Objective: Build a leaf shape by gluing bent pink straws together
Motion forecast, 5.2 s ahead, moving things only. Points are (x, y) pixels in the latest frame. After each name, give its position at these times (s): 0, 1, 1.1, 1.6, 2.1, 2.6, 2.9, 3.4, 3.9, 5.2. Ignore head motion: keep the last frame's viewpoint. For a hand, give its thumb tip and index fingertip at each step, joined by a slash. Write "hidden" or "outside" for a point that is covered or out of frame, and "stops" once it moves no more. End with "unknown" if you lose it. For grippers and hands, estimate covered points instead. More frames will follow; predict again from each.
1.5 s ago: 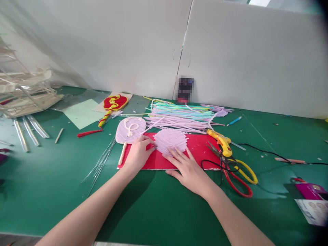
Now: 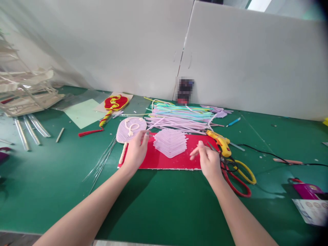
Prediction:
left hand: (147, 135)/(151, 133) (168, 152)/(170, 151) (170, 154)/(172, 152) (170, 154)/(170, 154) (169, 153)/(171, 152) (180, 162)/(183, 151) (178, 161)/(182, 151) (176, 160)/(182, 152) (173, 158)/(181, 149) (150, 135)/(156, 133)
right hand: (198, 144)/(191, 154) (183, 150)/(181, 150) (179, 152)/(178, 152) (188, 147)/(188, 150) (184, 149)/(185, 152) (194, 143)/(187, 145) (191, 144)/(185, 145) (190, 147)/(185, 149) (206, 142)/(203, 142) (230, 146)/(228, 148)

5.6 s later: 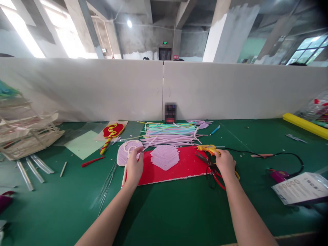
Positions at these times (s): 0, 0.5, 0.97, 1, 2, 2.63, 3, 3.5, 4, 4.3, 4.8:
bent pink straw: hidden hidden (166, 169) (166, 169) (166, 168) (167, 167) (165, 161) (170, 168) (170, 170) (172, 169) (173, 169)
left hand: (141, 153)/(144, 148) (139, 155)/(140, 154) (153, 159)/(154, 159) (154, 160)/(156, 160) (163, 163)/(162, 162) (162, 161)/(161, 161) (152, 154)/(151, 155) (163, 163)/(163, 164) (171, 167)/(169, 173) (173, 170)/(171, 175) (174, 170)/(172, 175)
right hand: (218, 152)/(216, 151) (215, 148)/(213, 148) (184, 157)/(180, 153) (182, 159)/(178, 155) (181, 156)/(178, 159) (183, 154)/(182, 158) (180, 159)/(183, 167) (177, 162)/(177, 165) (175, 163)/(174, 166) (174, 165)/(174, 171) (174, 164)/(169, 165)

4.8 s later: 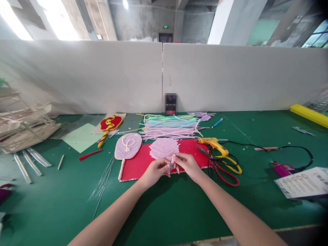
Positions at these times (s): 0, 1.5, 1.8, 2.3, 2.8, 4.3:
left hand: (173, 164)/(171, 169) (173, 168)/(173, 175) (173, 168)/(171, 175) (172, 167)/(173, 176) (172, 167)/(170, 175) (169, 167)/(171, 168)
right hand: (173, 158)/(168, 159) (176, 157)/(173, 159) (176, 157)/(173, 159) (179, 154)/(176, 156) (178, 154)/(176, 156) (173, 158)/(176, 162)

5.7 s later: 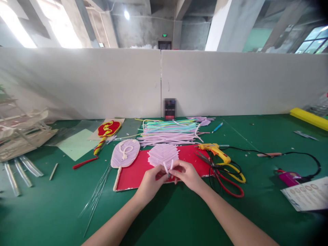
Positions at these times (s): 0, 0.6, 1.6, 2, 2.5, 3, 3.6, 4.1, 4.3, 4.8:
left hand: (169, 175)/(169, 176) (166, 170)/(164, 175) (171, 172)/(169, 177) (170, 172)/(171, 179) (173, 175)/(172, 182) (168, 171)/(167, 176) (165, 173)/(166, 169) (167, 175)/(168, 178) (165, 173)/(167, 177) (161, 172)/(165, 176)
right hand: (169, 171)/(173, 171) (171, 169)/(173, 169) (173, 167)/(174, 168) (172, 168)/(174, 170) (173, 166)/(176, 172) (177, 161)/(179, 166) (176, 161)/(177, 167) (176, 163)/(177, 168) stops

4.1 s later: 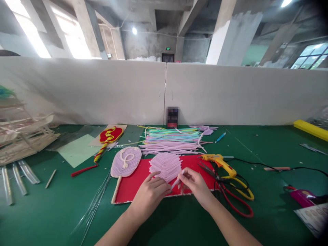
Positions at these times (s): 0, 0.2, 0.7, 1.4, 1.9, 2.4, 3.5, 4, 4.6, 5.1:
bent pink straw: (172, 187) (171, 186) (169, 183) (166, 186) (165, 183) (167, 183) (168, 182) stops
left hand: (170, 188)/(171, 191) (169, 186)/(170, 190) (164, 184)/(168, 189) (174, 203)/(177, 190) (174, 215)/(169, 187) (172, 215)/(170, 186) (173, 213)/(172, 185) stops

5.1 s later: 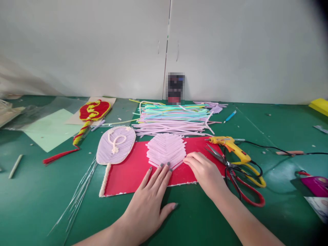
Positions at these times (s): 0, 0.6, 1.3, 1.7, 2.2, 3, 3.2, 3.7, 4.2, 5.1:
pink leaf-shaped straw piece: (166, 150) (166, 150) (166, 150) (166, 150) (166, 150) (169, 151) (170, 151) (171, 153) (175, 150) (174, 150)
bent pink straw: (171, 169) (169, 173) (169, 184) (162, 191) (182, 203) stops
yellow hot glue gun: (229, 144) (229, 144) (229, 144) (236, 137) (214, 140) (201, 143) (201, 143) stops
left hand: (176, 204)/(174, 172) (176, 204)/(173, 173) (173, 201)/(174, 175) (167, 190)/(169, 175) (159, 179)/(163, 171) (152, 145)/(151, 143) (155, 149)/(152, 143) (160, 150)/(155, 144) (171, 149)/(172, 150) (174, 155)/(178, 154)
right hand: (189, 162)/(182, 162) (188, 162)/(183, 162) (237, 145)/(240, 147) (242, 144)/(240, 148) (215, 156)/(211, 150) (202, 151)/(196, 149) (203, 151)/(197, 151) stops

